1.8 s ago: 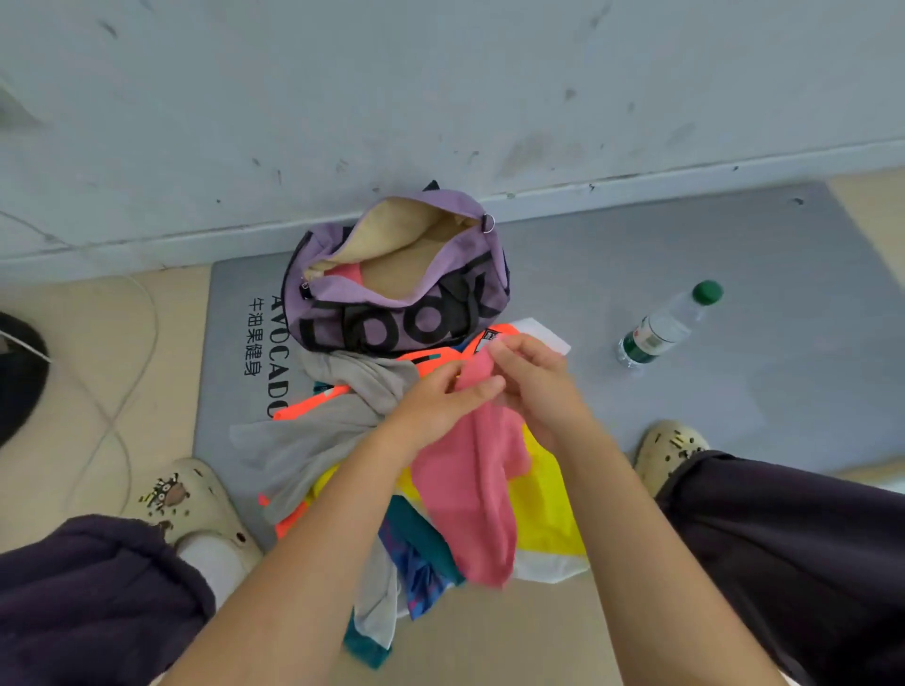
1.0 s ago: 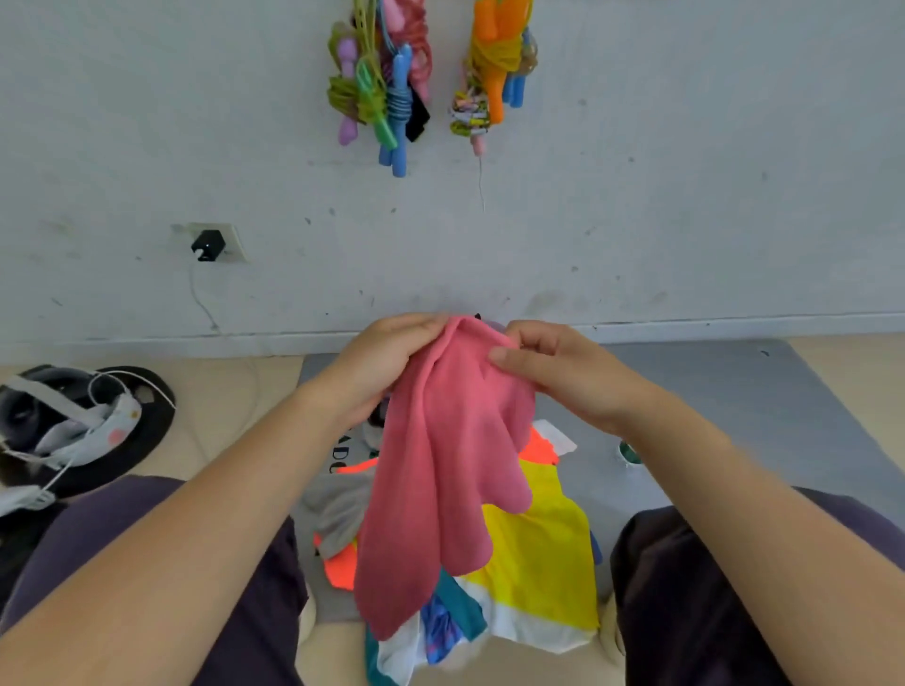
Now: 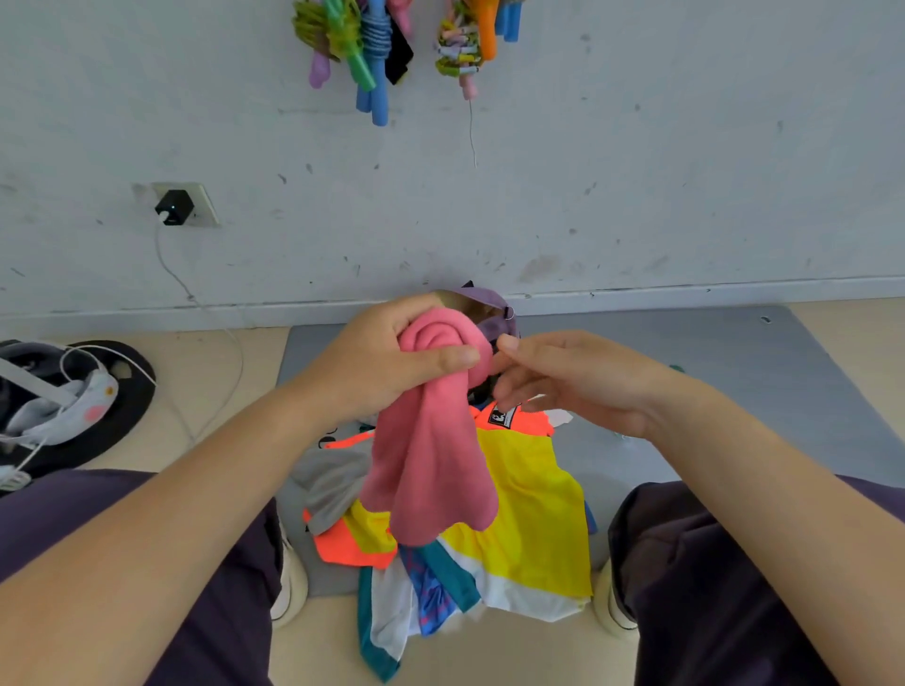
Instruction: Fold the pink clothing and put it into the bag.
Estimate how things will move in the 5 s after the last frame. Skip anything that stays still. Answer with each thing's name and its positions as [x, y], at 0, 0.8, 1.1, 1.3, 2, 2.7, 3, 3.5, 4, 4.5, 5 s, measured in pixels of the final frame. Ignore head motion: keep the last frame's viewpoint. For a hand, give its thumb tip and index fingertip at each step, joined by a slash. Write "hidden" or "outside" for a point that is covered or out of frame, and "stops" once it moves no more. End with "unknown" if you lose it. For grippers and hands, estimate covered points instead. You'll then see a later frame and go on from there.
pink cloth: [436, 431] [510, 438] [471, 415] [457, 392] [449, 450] [463, 432] [449, 419] [442, 450] [418, 456] [472, 410] [442, 491]
left hand: [482, 354]/[479, 340] [482, 386]/[455, 400] [459, 348]/[458, 366] [399, 286]/[393, 311] [463, 352]/[442, 368] [474, 368]/[468, 350] [446, 338]/[436, 357] [467, 346]/[456, 359] [484, 367]/[474, 387] [448, 380]/[411, 401] [460, 358]/[463, 370]
right hand: [500, 347]/[485, 376] [497, 359]/[493, 361] [518, 333]/[522, 343] [529, 342]/[539, 353] [506, 343]/[512, 358] [484, 385]/[484, 381] [548, 313]/[548, 318] [492, 361]/[491, 367] [473, 399]/[469, 386] [508, 378]/[495, 347] [488, 396]/[491, 392]

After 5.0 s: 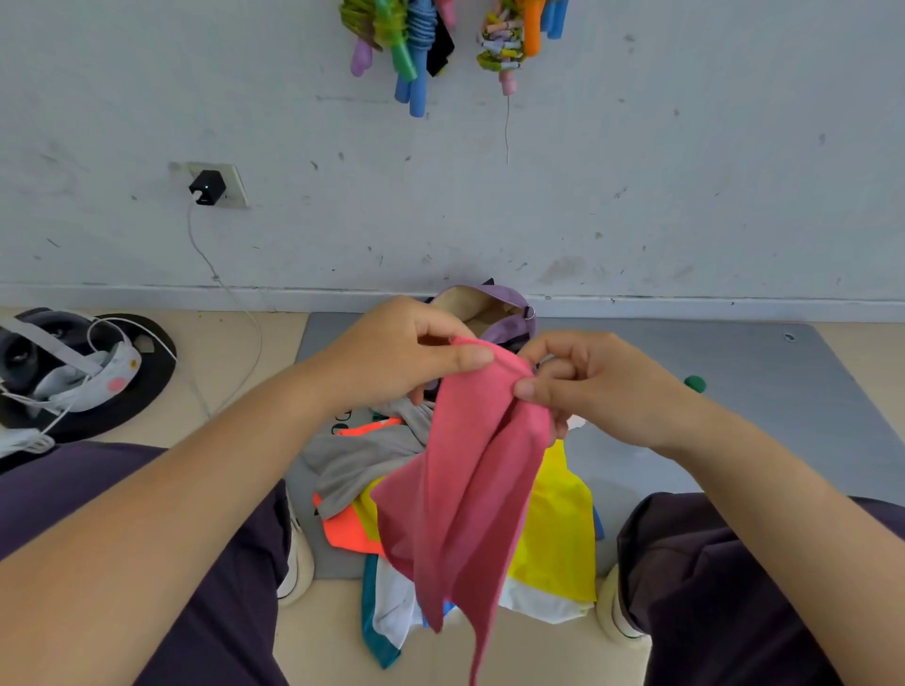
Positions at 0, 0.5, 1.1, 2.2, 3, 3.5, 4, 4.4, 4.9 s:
pink cloth: [467, 481] [476, 418] [499, 483] [491, 466] [485, 430] [497, 409] [500, 410] [490, 390] [461, 420]
left hand: [494, 350]/[494, 363] [483, 340]/[481, 344] [499, 345]/[512, 353] [498, 342]/[510, 348] [439, 317]/[447, 318] [424, 376]/[426, 378] [401, 341]/[406, 342] [382, 311]/[387, 320] [436, 323]/[437, 326]
right hand: [517, 391]/[519, 387] [514, 388]/[499, 373] [506, 374]/[493, 368] [509, 384]/[505, 367] [550, 390]/[555, 386] [607, 374]/[596, 366] [600, 347]/[603, 350] [608, 351]/[605, 355] [529, 411]/[519, 388]

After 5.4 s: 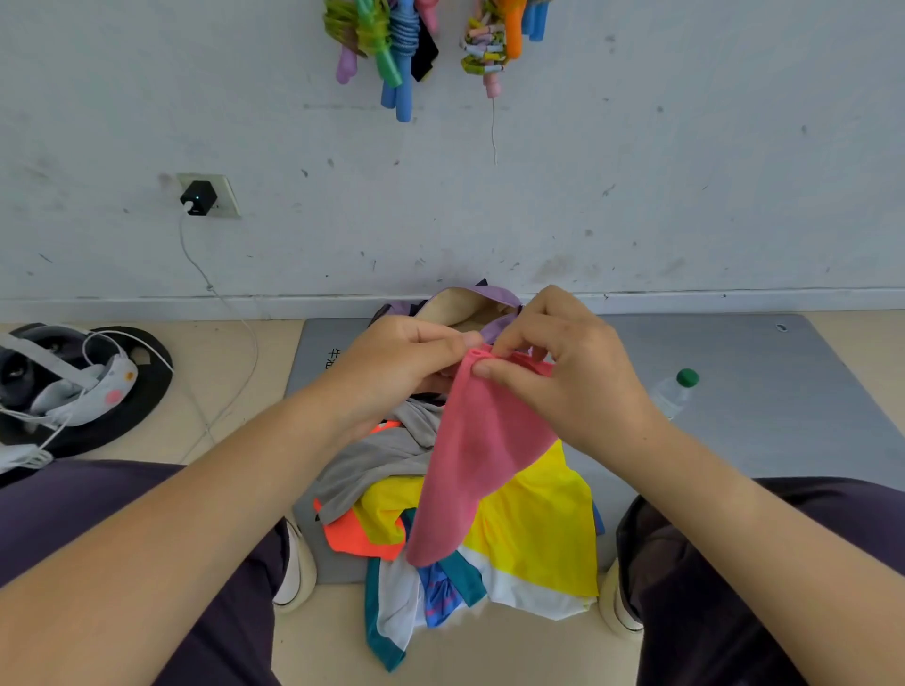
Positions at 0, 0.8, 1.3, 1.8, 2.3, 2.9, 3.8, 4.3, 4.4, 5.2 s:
pink cloth: [478, 441] [490, 390] [485, 381] [475, 343] [490, 338] [478, 382] [473, 369] [478, 370] [472, 377] [512, 322]
left hand: [479, 338]/[494, 357] [428, 341]/[440, 334] [421, 259]/[433, 277] [435, 296]/[448, 291] [432, 303]/[418, 249] [432, 332]/[434, 310] [435, 306]/[440, 308] [451, 341]/[437, 336] [439, 313]/[438, 323] [510, 283]/[506, 289]
right hand: [479, 366]/[495, 361] [543, 349]/[548, 342] [558, 292]/[562, 317] [539, 323]/[518, 305] [550, 307]/[562, 256] [533, 343]/[532, 331] [526, 354]/[549, 260] [524, 357]/[518, 338] [538, 343]/[512, 341] [514, 304]/[512, 317]

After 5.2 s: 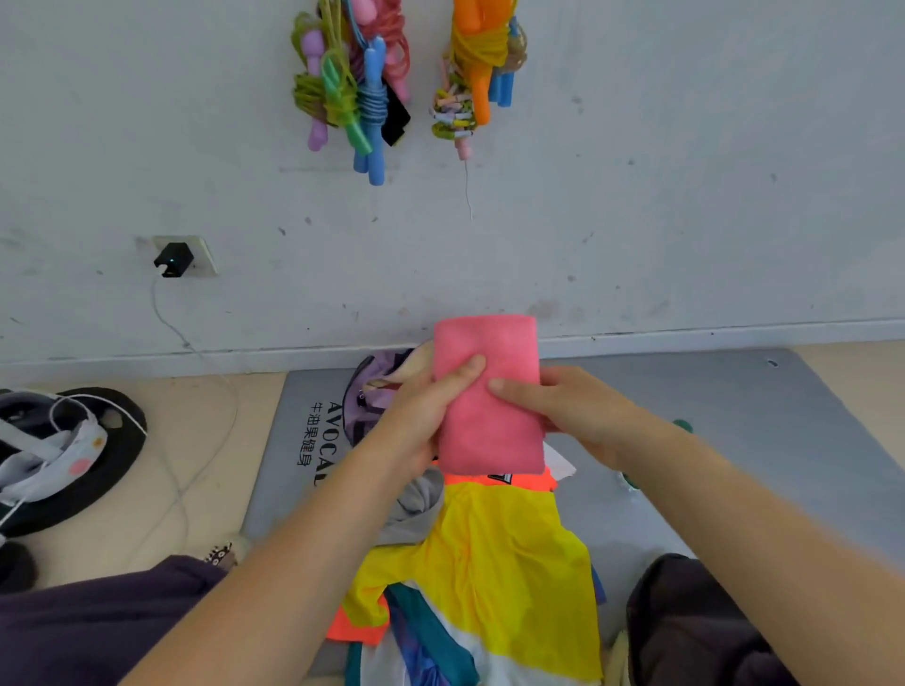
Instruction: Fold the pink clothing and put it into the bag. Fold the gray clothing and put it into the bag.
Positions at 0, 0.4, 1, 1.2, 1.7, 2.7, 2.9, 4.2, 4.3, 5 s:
pink cloth: [488, 396] [473, 363] [434, 390] [424, 400] [419, 392] [423, 401] stops
gray cloth: [417, 506] [417, 506] [417, 506] [417, 506] [417, 506] [434, 501] [477, 514] [471, 531] [480, 512] [438, 496]
left hand: [483, 357]/[482, 357] [422, 402]/[415, 392] [407, 397]/[386, 367] [404, 404]/[384, 371] [403, 411]/[393, 389] [470, 434]/[477, 437] [487, 395]/[490, 395] [433, 419]/[386, 443] [413, 405]/[378, 432] [405, 374]/[403, 405]
right hand: [487, 382]/[489, 390] [471, 356]/[483, 356] [431, 385]/[445, 383] [424, 401]/[432, 402] [430, 398]/[435, 391] [452, 445]/[456, 412] [458, 417]/[481, 423] [518, 384]/[515, 408] [533, 375]/[529, 395] [508, 419]/[510, 431]

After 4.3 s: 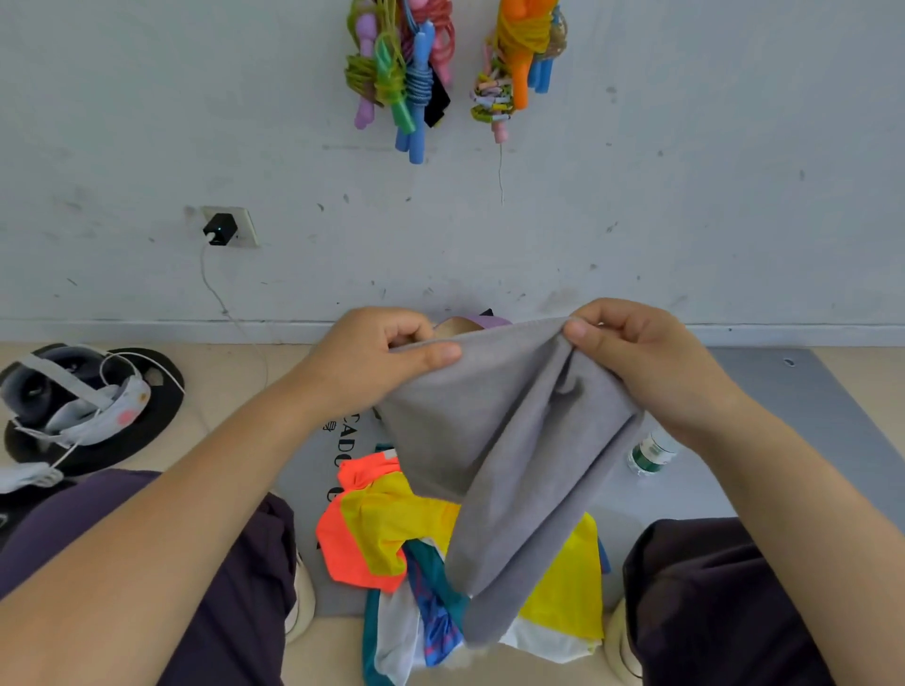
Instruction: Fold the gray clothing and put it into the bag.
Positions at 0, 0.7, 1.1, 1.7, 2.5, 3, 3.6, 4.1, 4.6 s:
gray cloth: [509, 446] [472, 431] [459, 461] [472, 447] [449, 440] [469, 479] [454, 439] [488, 467] [488, 468]
left hand: [456, 347]/[425, 369] [449, 322]/[446, 348] [481, 344]/[476, 363] [495, 364]/[478, 394] [428, 294]/[414, 334] [487, 363]/[491, 386] [437, 358]/[432, 337] [442, 363]/[442, 357] [450, 371]/[449, 369]
right hand: [563, 326]/[559, 344] [538, 364]/[540, 373] [507, 372]/[509, 389] [506, 380]/[500, 392] [504, 413]/[505, 423] [502, 381]/[497, 398] [527, 370]/[525, 353] [532, 380]/[529, 388] [502, 400]/[499, 399]

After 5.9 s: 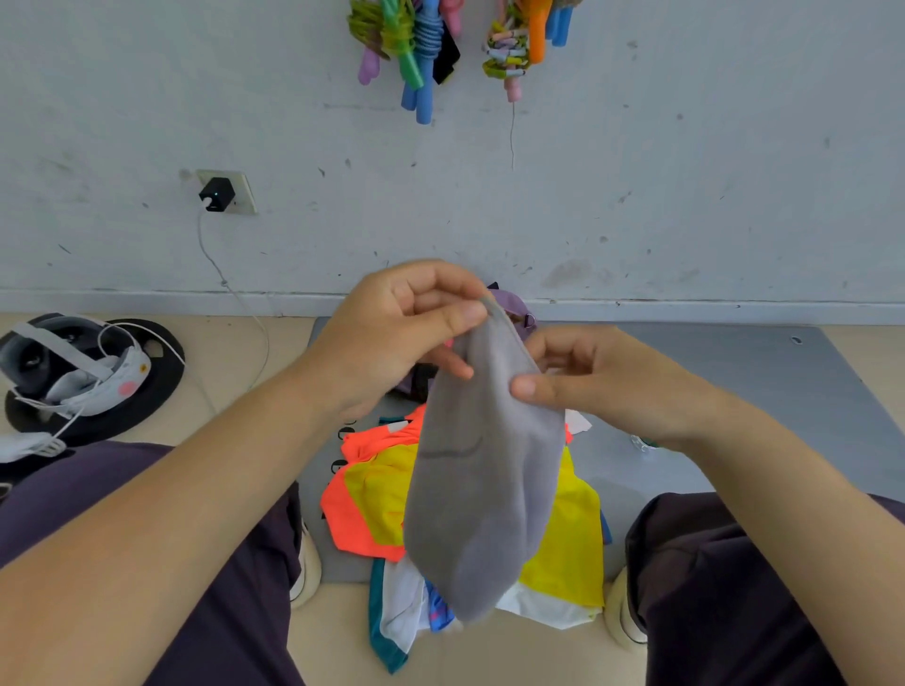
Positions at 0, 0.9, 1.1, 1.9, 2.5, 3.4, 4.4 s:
gray cloth: [484, 460] [447, 410] [387, 398] [509, 434] [471, 399] [495, 361] [471, 393]
left hand: [477, 312]/[488, 303] [402, 294]/[413, 291] [379, 322]/[386, 323] [447, 297]/[454, 309] [455, 307]/[440, 302] [420, 321]/[407, 299] [428, 308]/[424, 313]
right hand: [513, 385]/[517, 390] [586, 402]/[590, 407] [601, 386]/[602, 391] [512, 392]/[519, 368] [510, 368]/[521, 377] [604, 294]/[589, 295] [552, 356]/[548, 333]

